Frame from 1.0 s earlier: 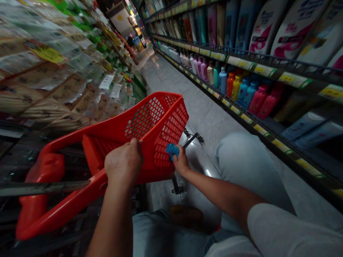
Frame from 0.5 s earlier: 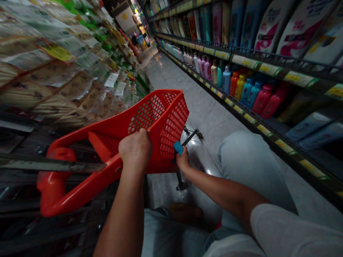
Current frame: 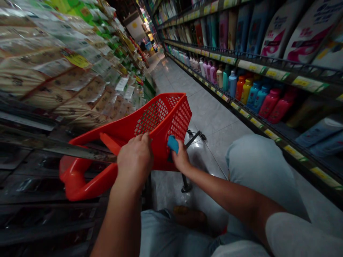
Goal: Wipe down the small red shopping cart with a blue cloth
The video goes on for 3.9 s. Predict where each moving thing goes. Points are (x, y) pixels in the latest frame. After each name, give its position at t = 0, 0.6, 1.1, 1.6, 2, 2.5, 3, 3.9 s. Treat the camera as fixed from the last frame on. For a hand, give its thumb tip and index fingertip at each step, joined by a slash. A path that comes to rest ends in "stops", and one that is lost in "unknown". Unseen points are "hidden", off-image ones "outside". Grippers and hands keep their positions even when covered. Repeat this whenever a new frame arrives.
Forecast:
small red shopping cart: (147, 139) (143, 144) (142, 143) (142, 143) (139, 142) (125, 147) (123, 154) (119, 166)
blue cloth: (173, 144) (152, 154) (169, 158) (185, 168) (162, 147) (162, 138) (156, 136) (153, 127)
left hand: (148, 141)/(148, 137) (94, 179)/(95, 191) (107, 172)/(106, 184) (111, 170)/(108, 187) (128, 166)/(127, 159) (141, 172)/(134, 152) (134, 172)/(119, 153) (118, 199)/(104, 183)
right hand: (174, 151)/(174, 139) (161, 157)/(152, 145) (171, 164)/(168, 150) (184, 169)/(184, 158) (167, 158)/(162, 139) (170, 148)/(154, 129) (166, 146)/(147, 136) (161, 134)/(154, 129)

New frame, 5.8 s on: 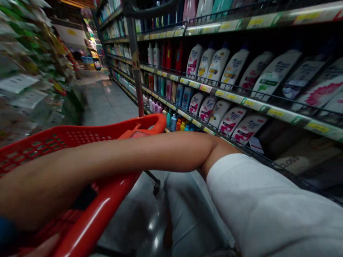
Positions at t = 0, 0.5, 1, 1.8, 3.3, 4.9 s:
small red shopping cart: hidden hidden hidden (106, 156) (115, 159) (103, 164)
blue cloth: hidden (103, 164) (117, 180) (158, 158) (165, 135) hidden

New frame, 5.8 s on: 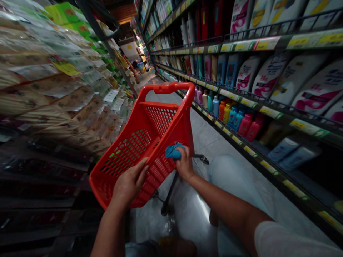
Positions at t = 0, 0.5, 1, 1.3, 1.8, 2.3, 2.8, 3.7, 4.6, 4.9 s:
small red shopping cart: (150, 146) (150, 144) (151, 142) (153, 143) (153, 142) (151, 143) (148, 139) (142, 139) (151, 135) (154, 135)
blue cloth: (174, 151) (184, 154) (183, 156) (168, 160) (170, 170) (177, 177) (181, 174) (180, 161) (191, 164) (192, 164)
left hand: (147, 169)/(148, 160) (150, 165)/(150, 156) (153, 162)/(153, 153) (150, 169)/(150, 164) (144, 180)/(143, 182) (157, 190)/(152, 186) (170, 176)/(165, 174) (151, 172)/(152, 175) (170, 170)/(172, 166) (168, 167)/(171, 162)
right hand: (179, 159)/(177, 148) (183, 163)/(185, 155) (177, 164)/(182, 154) (173, 166)/(173, 154) (170, 181)/(170, 170) (178, 182)/(180, 173) (180, 180)/(184, 170) (176, 171)/(179, 160) (190, 165)/(195, 159) (192, 166)/(197, 156)

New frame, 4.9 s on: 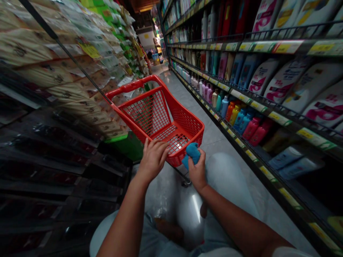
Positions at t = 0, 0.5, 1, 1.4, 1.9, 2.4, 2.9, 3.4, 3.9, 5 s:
small red shopping cart: (161, 121) (158, 124) (155, 123) (150, 124) (136, 131) (129, 142) (128, 146) (128, 146) (128, 145) (131, 153)
blue cloth: (191, 154) (198, 151) (201, 144) (203, 148) (198, 143) (197, 130) (187, 135) (179, 149) (154, 168) (182, 135)
left hand: (169, 152)/(173, 148) (185, 148)/(185, 149) (161, 132)/(159, 133) (164, 133)/(161, 135) (168, 138)/(163, 140) (147, 144)/(142, 150) (148, 146)/(141, 153) (149, 145)/(143, 153) (150, 145)/(144, 152) (138, 171)/(142, 161)
right hand: (192, 156)/(197, 148) (196, 153)/(203, 148) (197, 148)/(203, 142) (200, 149)/(207, 145) (196, 148)/(203, 141) (192, 138)/(197, 127) (184, 145)/(188, 134) (180, 157)/(182, 147) (162, 172)/(160, 160) (184, 139)/(188, 130)

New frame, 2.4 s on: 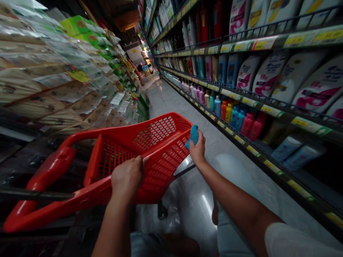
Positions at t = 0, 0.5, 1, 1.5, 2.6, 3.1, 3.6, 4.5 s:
small red shopping cart: (126, 161) (124, 165) (125, 166) (125, 164) (126, 175) (124, 173) (121, 181) (125, 178)
blue cloth: (193, 136) (185, 142) (179, 158) (156, 182) (179, 144) (140, 156) (156, 166) (169, 202)
left hand: (144, 159)/(140, 166) (145, 162)/(139, 170) (147, 161)/(141, 169) (147, 160)/(143, 168) (135, 193)/(139, 181) (35, 239)/(56, 228) (58, 241)/(73, 230) (64, 241)/(79, 233)
right hand: (189, 145)/(193, 133) (183, 153)/(185, 141) (181, 166)/(182, 156) (165, 185)/(161, 173) (182, 148)/(184, 138) (149, 161)/(143, 155) (159, 176)/(155, 162) (174, 210)/(168, 198)

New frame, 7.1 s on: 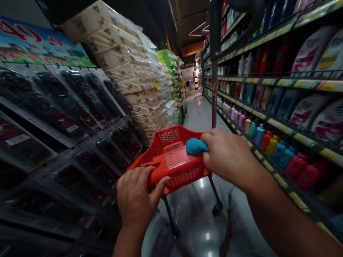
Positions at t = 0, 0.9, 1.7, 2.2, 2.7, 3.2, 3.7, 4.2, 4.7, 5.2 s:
small red shopping cart: (174, 158) (182, 157) (180, 157) (178, 158) (185, 159) (195, 159) (201, 154) (200, 147) (195, 145) (188, 150)
blue cloth: (196, 146) (197, 161) (194, 150) (169, 167) (183, 195) (234, 171) (244, 149) (238, 159) (221, 151) (224, 152)
left hand: (166, 178)/(154, 170) (160, 190)/(167, 189) unknown
right hand: (203, 152)/(201, 152) (213, 166)/(205, 162) (202, 150)/(195, 150) (179, 162)/(171, 161) (200, 198)/(182, 187) (241, 179)/(227, 164) (248, 156)/(242, 142) (245, 167)/(235, 153) (230, 159)/(221, 149) (227, 158)/(226, 150)

